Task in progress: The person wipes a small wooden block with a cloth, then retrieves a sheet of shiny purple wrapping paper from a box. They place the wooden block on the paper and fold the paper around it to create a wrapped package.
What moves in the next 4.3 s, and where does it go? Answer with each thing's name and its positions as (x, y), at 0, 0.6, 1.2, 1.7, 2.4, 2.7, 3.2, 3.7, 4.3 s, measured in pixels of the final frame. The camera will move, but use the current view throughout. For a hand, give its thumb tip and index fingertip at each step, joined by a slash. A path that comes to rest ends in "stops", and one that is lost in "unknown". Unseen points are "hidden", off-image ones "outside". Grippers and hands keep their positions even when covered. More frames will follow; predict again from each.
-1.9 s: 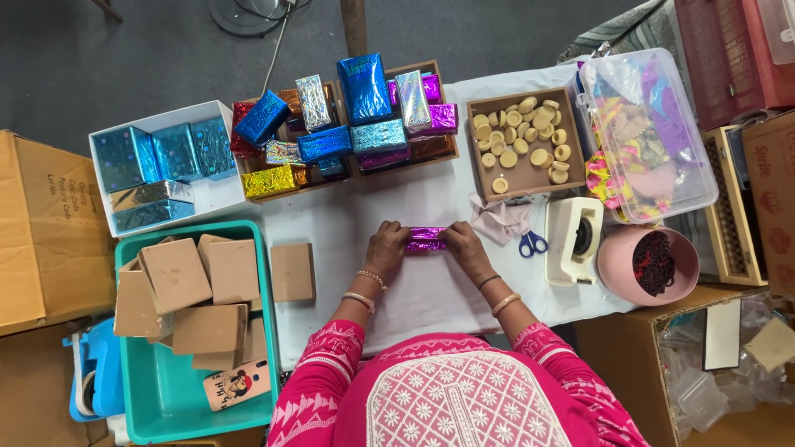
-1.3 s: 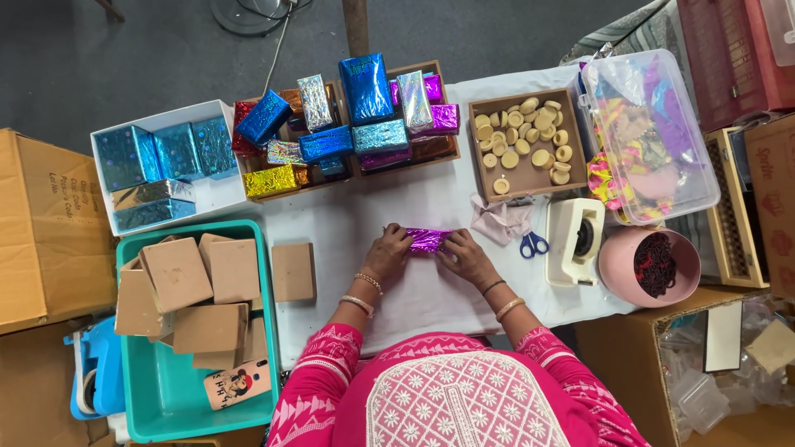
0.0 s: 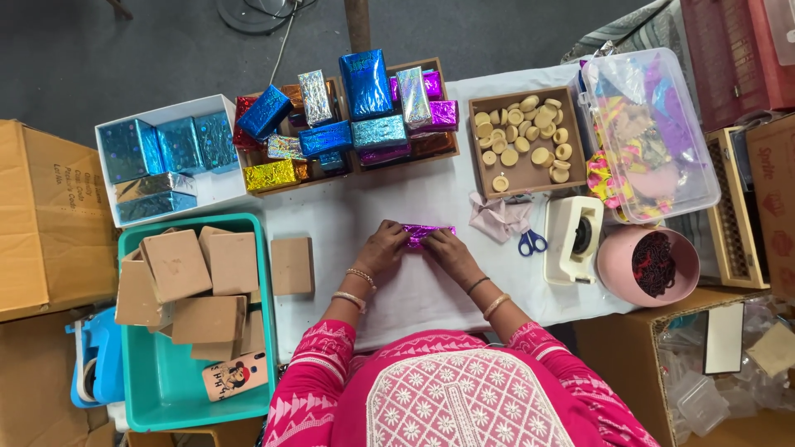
left hand: (404, 247)/(411, 234) (390, 232)/(382, 223) (387, 235)/(392, 228) (380, 241)/(383, 232) (398, 251)/(403, 236) (401, 251)/(407, 238) (400, 248)/(416, 233) stops
right hand: (425, 250)/(423, 239) (427, 251)/(422, 240) (424, 247)/(421, 228) (426, 250)/(418, 235) (425, 251)/(418, 235) (432, 252)/(418, 236) (432, 251)/(423, 239) (438, 247)/(426, 236) (474, 268)/(472, 260)

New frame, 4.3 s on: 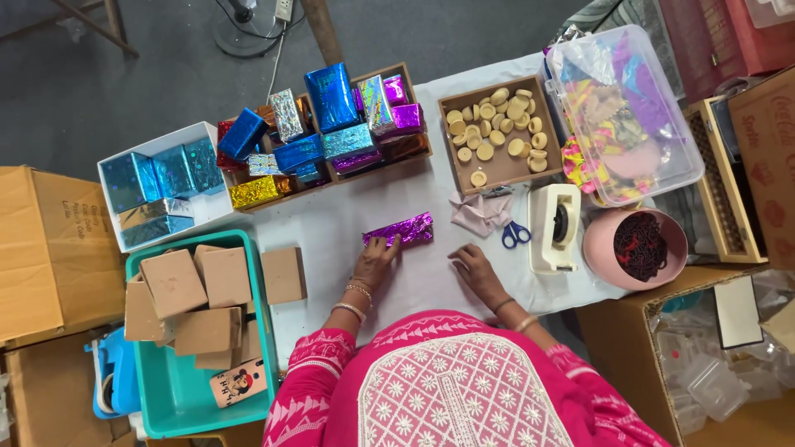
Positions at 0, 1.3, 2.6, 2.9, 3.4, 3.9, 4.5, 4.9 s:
left hand: (381, 253)/(398, 233) (383, 250)/(385, 235) (375, 247)/(368, 229) (369, 246)/(371, 238) (367, 253)/(369, 247) (382, 253)/(385, 239) (385, 254)/(388, 245) (385, 255)/(398, 236)
right hand: (454, 264)/(451, 257) (413, 240)/(409, 235) (413, 245)/(396, 235) (416, 244)/(391, 235) (415, 247)/(389, 238) (414, 246)/(393, 236) (416, 250)/(395, 239) (424, 256)/(404, 244)

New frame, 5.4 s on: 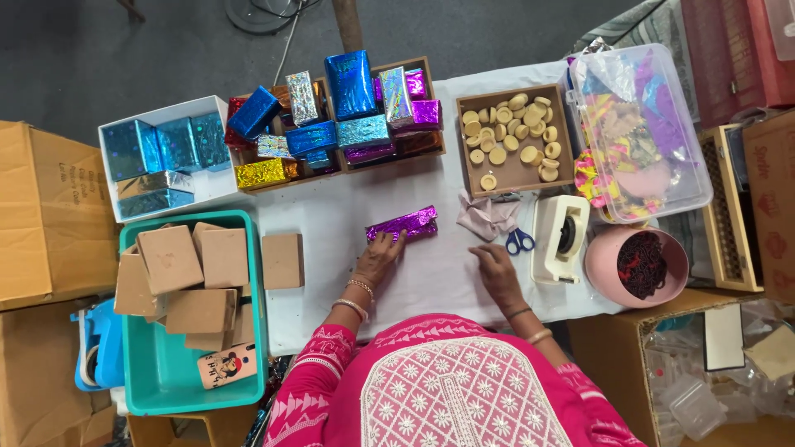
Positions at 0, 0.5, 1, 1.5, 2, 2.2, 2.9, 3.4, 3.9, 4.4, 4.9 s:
right hand: (484, 262)/(473, 249) (582, 269)/(585, 262) (571, 263)/(574, 267) (577, 270)/(579, 269) (568, 280)/(577, 282) (565, 279)/(568, 281) (565, 281)/(567, 283) (508, 295)/(513, 293) (417, 223)/(422, 221) (407, 226)/(412, 219) (415, 233)/(418, 214)

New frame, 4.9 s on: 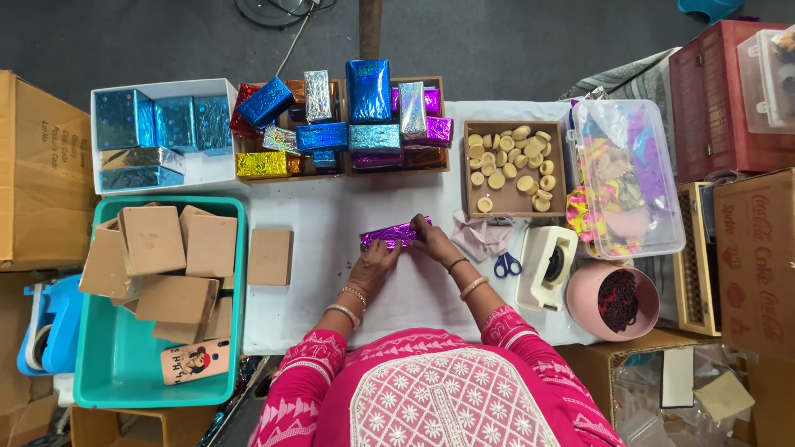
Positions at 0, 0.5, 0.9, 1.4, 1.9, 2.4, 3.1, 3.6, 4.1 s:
block wrapped in shiny purple paper: (396, 235) (401, 241) (407, 228) (413, 228) stops
left hand: (386, 255)/(397, 238) (383, 253)/(391, 224) (397, 254)/(386, 225) (410, 236)/(401, 208) (418, 228)/(416, 217) (417, 227)/(415, 215) (417, 223)/(413, 213) (412, 220)/(411, 213) (412, 230)/(405, 226)
right hand: (409, 243)/(415, 225) (422, 261)/(428, 258) (406, 237)/(417, 231) (421, 234)/(420, 212) (422, 236)/(423, 216) (431, 220)/(437, 211) (427, 221)/(436, 209) (423, 227)/(426, 212) (423, 228)/(425, 212)

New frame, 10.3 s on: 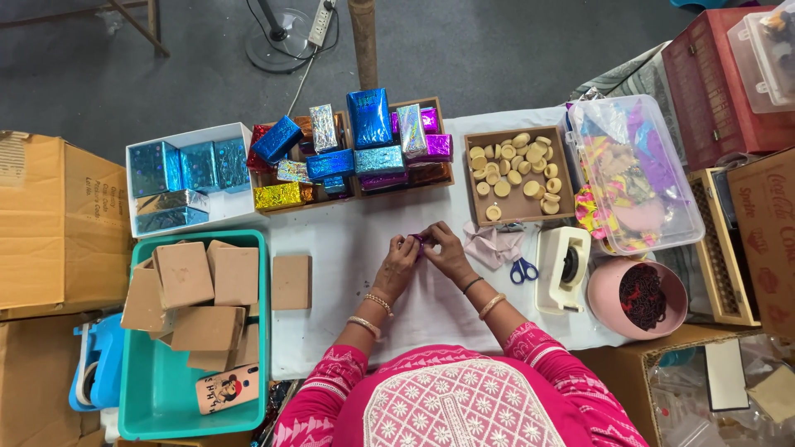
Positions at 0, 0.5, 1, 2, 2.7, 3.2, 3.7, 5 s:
block wrapped in shiny purple paper: (417, 243) (419, 245) (418, 245) (416, 244) (419, 242) (416, 240) (420, 227) (425, 224)
left hand: (411, 256)/(418, 240) (415, 257)/(418, 240) (416, 260)/(417, 241) (413, 251)/(416, 229) (414, 255)/(419, 236) (411, 248)/(417, 234) (416, 240)/(420, 221) (407, 236)/(424, 216)
right hand: (424, 243)/(422, 235) (424, 240)/(419, 234) (422, 241)/(419, 235) (420, 251)/(418, 239) (427, 253)/(431, 245) (513, 293)/(517, 289) (599, 307)/(604, 303) (584, 301)/(587, 300)

